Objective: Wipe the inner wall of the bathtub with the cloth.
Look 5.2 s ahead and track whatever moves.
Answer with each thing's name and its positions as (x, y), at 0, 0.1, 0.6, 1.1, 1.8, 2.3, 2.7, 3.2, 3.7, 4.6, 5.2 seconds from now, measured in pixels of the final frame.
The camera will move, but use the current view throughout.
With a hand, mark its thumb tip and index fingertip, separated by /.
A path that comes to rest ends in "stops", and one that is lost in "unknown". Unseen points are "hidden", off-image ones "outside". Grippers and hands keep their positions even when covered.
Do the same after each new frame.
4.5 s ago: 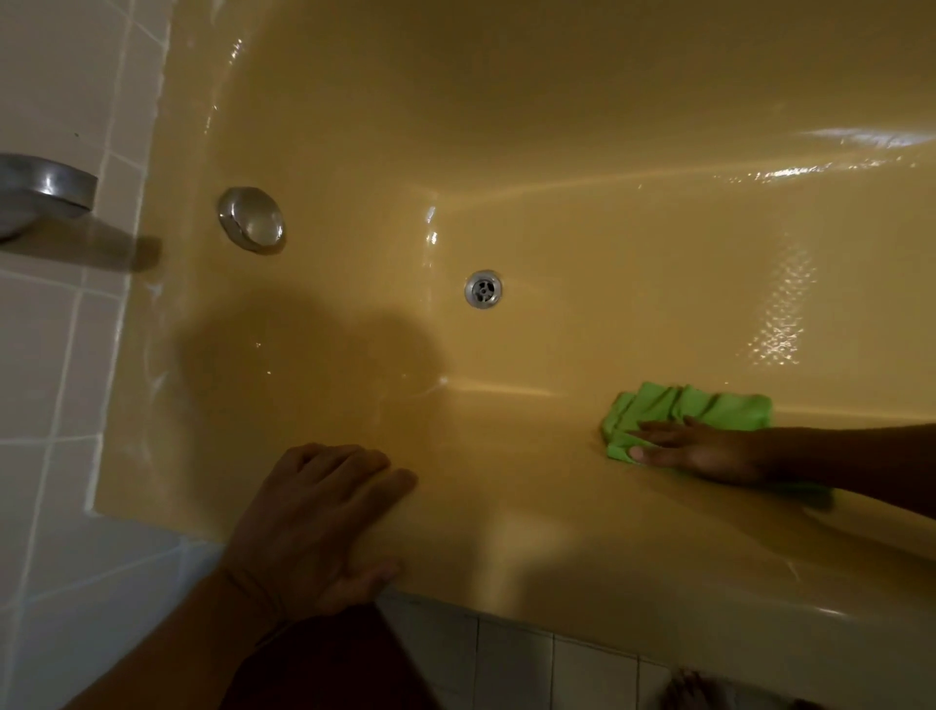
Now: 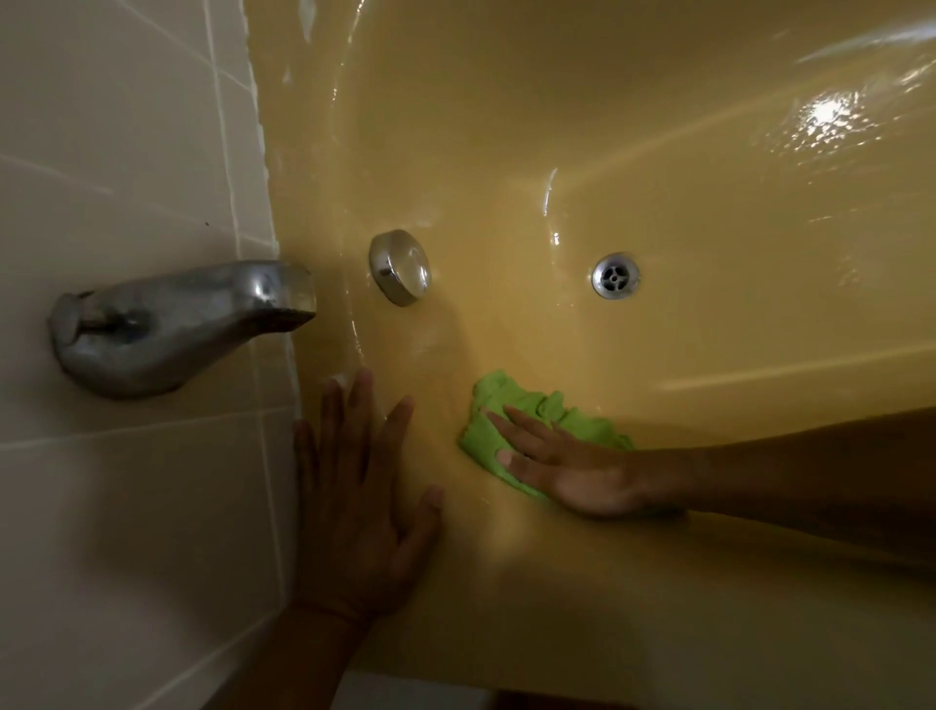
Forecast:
green cloth: (529, 425) (537, 430) (549, 407) (553, 450) (531, 362) (582, 420) (544, 366) (497, 348) (447, 278) (442, 247) (452, 267)
left hand: (433, 480)/(402, 391) (431, 481)/(400, 390) (439, 477)/(386, 385) (330, 303)/(286, 214) (351, 284)/(304, 298) (358, 293)/(330, 280) (350, 299)/(330, 275) (370, 266)/(353, 227) (324, 197)/(286, 95) (360, 203)/(304, 89) (359, 135)/(320, 43)
right hand: (506, 459)/(490, 422) (509, 470)/(493, 423) (497, 417)/(501, 380) (497, 486)/(483, 449) (466, 363)/(481, 334) (535, 453)/(523, 420) (471, 382)/(490, 353) (454, 364)/(441, 329) (372, 271)/(384, 225) (380, 249)/(386, 203) (390, 285)/(405, 229)

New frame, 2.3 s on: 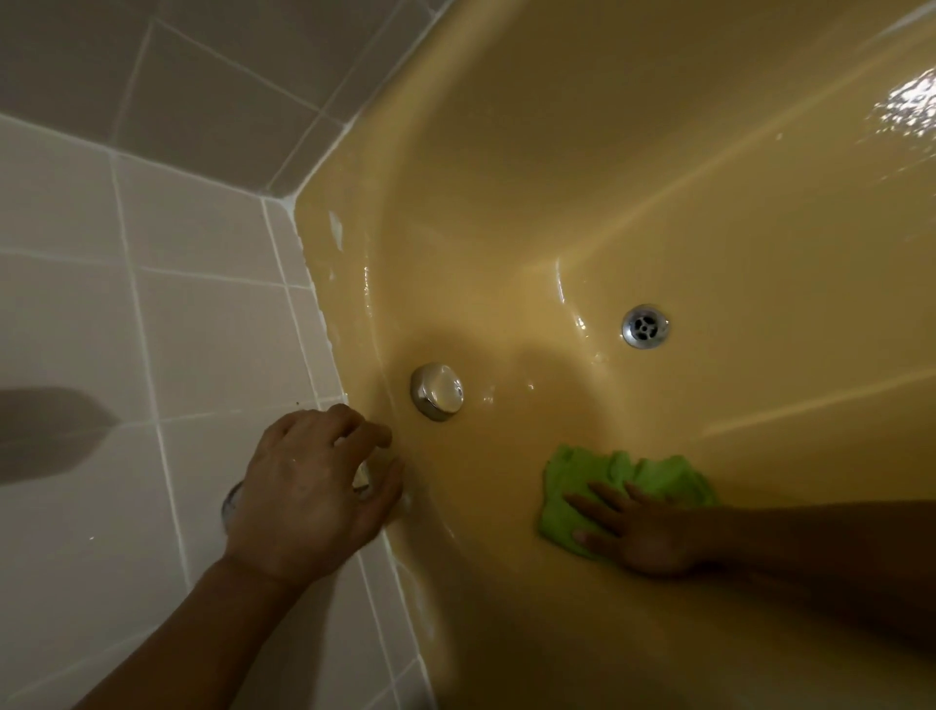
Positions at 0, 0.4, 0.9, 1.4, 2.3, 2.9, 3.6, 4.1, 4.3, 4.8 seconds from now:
green cloth: (617, 490) (580, 437) (525, 443) (469, 400) (463, 373) (474, 386) (475, 386) (588, 408) (596, 384) (559, 334)
left hand: (394, 458)/(377, 443) (392, 458)/(377, 440) (396, 447)/(385, 405) (366, 375)/(330, 310) (395, 355)/(342, 288) (385, 307)/(347, 254) (382, 290)/(350, 234) (382, 275)/(351, 220) (381, 268)/(351, 214) (374, 263)/(352, 214)
right hand: (574, 532)/(568, 492) (516, 466)/(533, 429) (490, 465)/(477, 433) (410, 412)/(414, 370) (415, 390)/(414, 350) (429, 412)/(432, 365) (437, 411)/(440, 367) (534, 422)/(538, 395) (539, 394)/(548, 368) (520, 362)/(541, 330)

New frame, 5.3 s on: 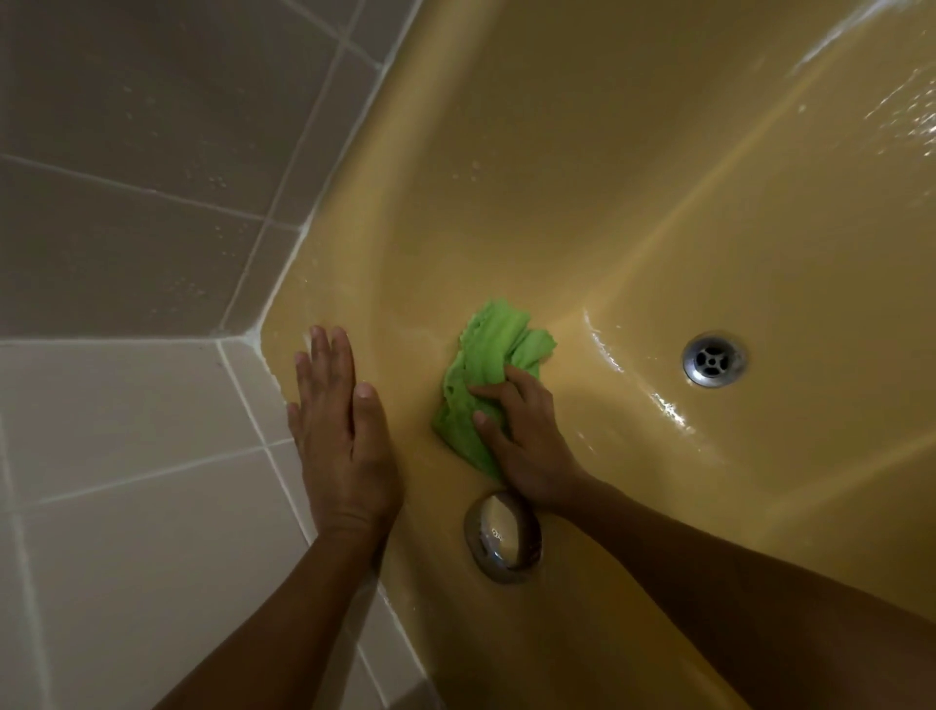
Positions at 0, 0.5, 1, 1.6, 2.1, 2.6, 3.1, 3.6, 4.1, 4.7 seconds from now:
green cloth: (487, 373) (458, 362) (443, 282) (488, 244) (541, 298) (569, 187) (560, 140) outside (606, 204) outside
left hand: (358, 386)/(330, 329) (337, 371)/(315, 317) (330, 356)/(306, 300) (350, 305)/(322, 237) (359, 267)/(336, 195) (392, 210)/(378, 117) (409, 174)/(407, 77) (429, 126)/(451, 29) (443, 90)/outside (476, 25)/outside
right hand: (481, 410)/(474, 386) (435, 415)/(439, 353) (396, 325)/(424, 259) (437, 266)/(477, 213) (498, 305)/(533, 273) (524, 190)/(576, 150) (498, 174)/(556, 115) (536, 7)/outside (556, 198)/(616, 163) outside

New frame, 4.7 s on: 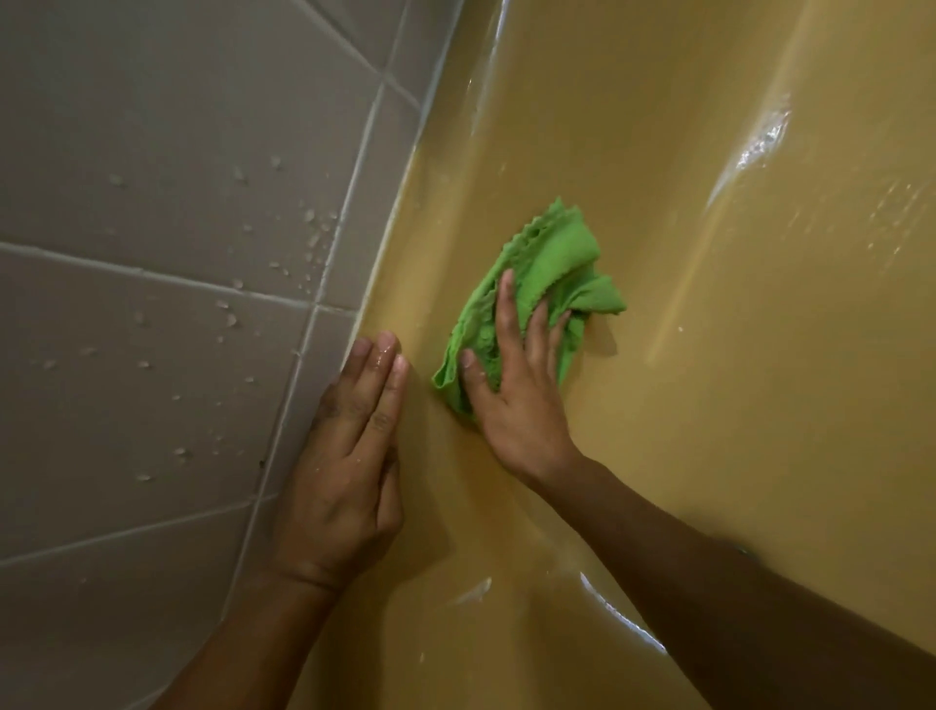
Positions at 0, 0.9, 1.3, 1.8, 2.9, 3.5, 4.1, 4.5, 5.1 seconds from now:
green cloth: (529, 300) (609, 249) (584, 222) (649, 292) (682, 255) (645, 8) (675, 80) outside outside
left hand: (375, 436)/(391, 353) (454, 318)/(442, 237) (467, 269)/(456, 186) (471, 234)/(465, 153) (481, 158)/(493, 59) (508, 84)/outside (527, 43)/outside outside outside
right hand: (464, 345)/(513, 274) (552, 261)/(600, 205) (519, 299)/(556, 218) (584, 293)/(624, 254) (611, 279)/(649, 232) (565, 72)/outside (614, 90)/(667, 42) outside outside

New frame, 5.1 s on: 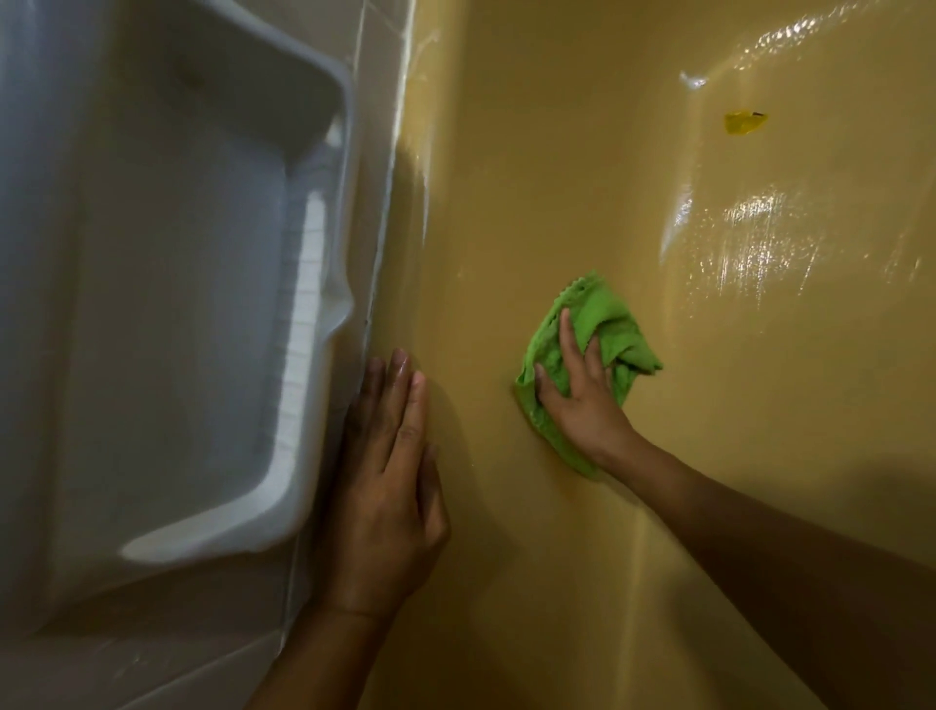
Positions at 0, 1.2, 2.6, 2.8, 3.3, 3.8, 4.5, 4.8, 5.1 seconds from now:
green cloth: (588, 362) (595, 388) (574, 212) (610, 207) (594, 32) (556, 44) (632, 23) outside outside
left hand: (425, 445)/(418, 372) (424, 418)/(418, 326) (434, 291)/(441, 196) (444, 232)/(447, 129) (459, 129)/(458, 20) (461, 93)/outside (468, 76)/outside (463, 74)/outside (464, 70)/outside
right hand: (527, 364)/(563, 306) (545, 424)/(573, 357) (526, 280)/(551, 206) (561, 252)/(590, 196) (537, 69)/(568, 9) (509, 139)/(519, 47) (578, 19)/outside outside outside

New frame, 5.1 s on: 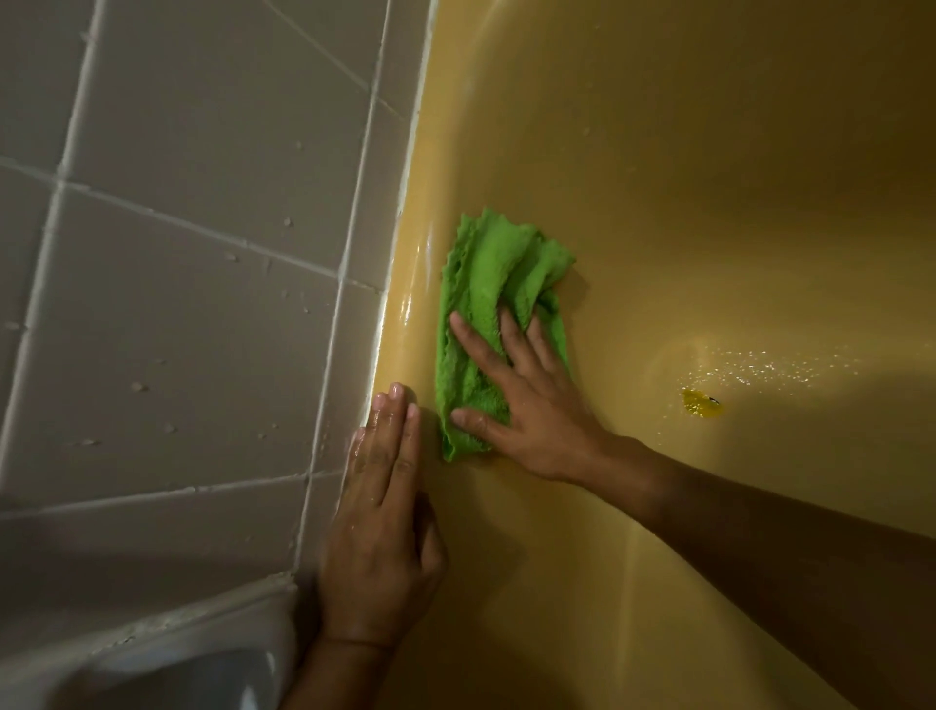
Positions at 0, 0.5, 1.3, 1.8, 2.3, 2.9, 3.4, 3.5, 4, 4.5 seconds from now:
green cloth: (500, 319) (576, 373) (517, 362) (606, 353) (520, 199) (617, 176) (567, 79) (605, 82) outside outside
left hand: (411, 499)/(409, 401) (415, 488)/(409, 386) (415, 458)/(413, 368) (445, 399)/(432, 297) (442, 353)/(433, 250) (448, 319)/(440, 221) (451, 310)/(444, 202) (456, 308)/(446, 197) (474, 260)/(459, 186) (481, 268)/(454, 180)
right hand: (450, 410)/(464, 315) (527, 409)/(557, 338) (495, 417)/(494, 347) (559, 365)/(586, 307) (475, 278)/(480, 197) (550, 233)/(575, 167) (525, 184)/(512, 99) (562, 190)/(545, 105) (622, 85)/(547, 83) (755, 56)/(639, 86)

